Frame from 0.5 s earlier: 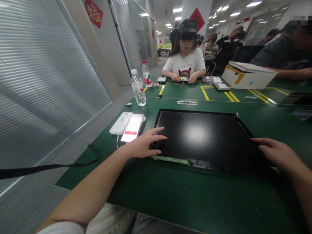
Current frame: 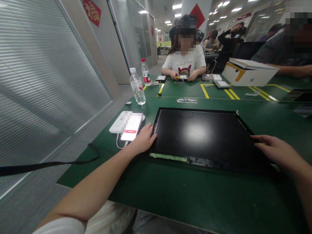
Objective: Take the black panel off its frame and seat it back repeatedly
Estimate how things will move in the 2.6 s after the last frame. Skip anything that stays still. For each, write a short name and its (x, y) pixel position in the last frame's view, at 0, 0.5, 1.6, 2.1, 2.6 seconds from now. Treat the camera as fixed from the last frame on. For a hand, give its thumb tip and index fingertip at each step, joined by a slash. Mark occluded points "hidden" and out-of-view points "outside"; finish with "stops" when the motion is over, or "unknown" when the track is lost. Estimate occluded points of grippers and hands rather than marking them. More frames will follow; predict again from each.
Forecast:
black flat panel: (205, 134) (205, 133) (203, 132) (204, 131) (204, 127)
left hand: (157, 135)/(156, 128) (154, 132)/(160, 125) (162, 134)/(161, 123) (162, 133)/(163, 122) (161, 130)/(161, 114)
right hand: (254, 143)/(249, 139) (255, 142)/(250, 139) (256, 142)/(251, 139) (255, 142)/(249, 139) (257, 134)/(253, 133)

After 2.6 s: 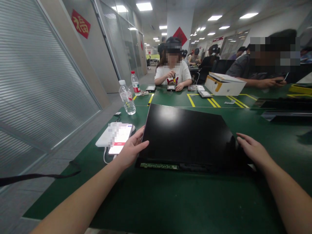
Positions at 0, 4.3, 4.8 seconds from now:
black flat panel: (191, 135) hidden (234, 126)
left hand: (151, 142)/(150, 125) (154, 155)/(156, 143) (154, 149)/(156, 140)

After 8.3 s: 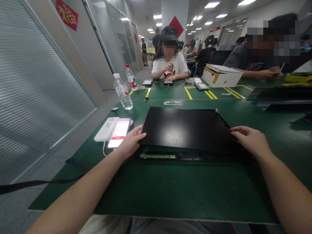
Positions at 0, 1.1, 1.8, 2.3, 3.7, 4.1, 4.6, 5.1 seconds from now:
left hand: (149, 135)/(150, 125) (147, 140)/(148, 132) stops

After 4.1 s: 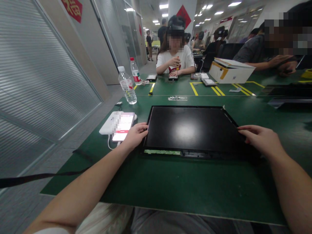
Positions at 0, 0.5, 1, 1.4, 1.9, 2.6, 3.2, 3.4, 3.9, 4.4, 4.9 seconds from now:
left hand: (149, 132)/(151, 129) (149, 132)/(151, 129) (149, 132)/(151, 129) (149, 132)/(151, 129) (150, 132)/(151, 126) (152, 148)/(158, 137) (151, 147)/(158, 138) (153, 147)/(159, 135) (156, 140)/(159, 129) stops
right hand: (240, 131)/(238, 131) (240, 131)/(238, 130) (241, 131)/(238, 131) (240, 131)/(238, 131) (240, 131)/(238, 131) (240, 131)/(238, 131) (241, 130)/(237, 130) (240, 130)/(236, 130) (237, 130)/(232, 130) (233, 132)/(231, 130) (238, 131)/(231, 129)

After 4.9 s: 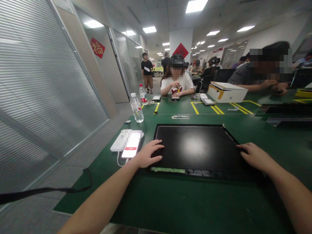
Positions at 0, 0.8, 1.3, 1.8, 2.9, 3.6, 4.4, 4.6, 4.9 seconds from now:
left hand: (162, 158)/(165, 148) (157, 166)/(164, 158) (149, 166)/(159, 157) (151, 165)/(159, 164) (150, 163)/(157, 166) (153, 150)/(156, 146) stops

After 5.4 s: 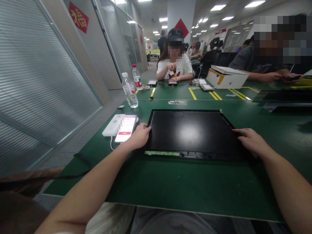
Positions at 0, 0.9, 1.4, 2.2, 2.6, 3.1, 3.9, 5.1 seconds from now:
black flat panel: (192, 131) (192, 131) (191, 130) (191, 130) (192, 129) (192, 131) (187, 130) (241, 112)
left hand: (147, 134)/(152, 131) (147, 133)/(150, 130) (148, 130)/(153, 126) (149, 131)/(150, 124) (149, 128)/(147, 121) (157, 133)/(154, 124) (156, 131)/(154, 121) (136, 167)/(136, 146)
right hand: (239, 136)/(232, 131) (236, 135)/(232, 132) (236, 135)/(232, 132) (236, 135)/(232, 132) (236, 134)/(232, 132) (234, 135)/(231, 133) (232, 133)/(229, 130) (263, 128)/(276, 123)

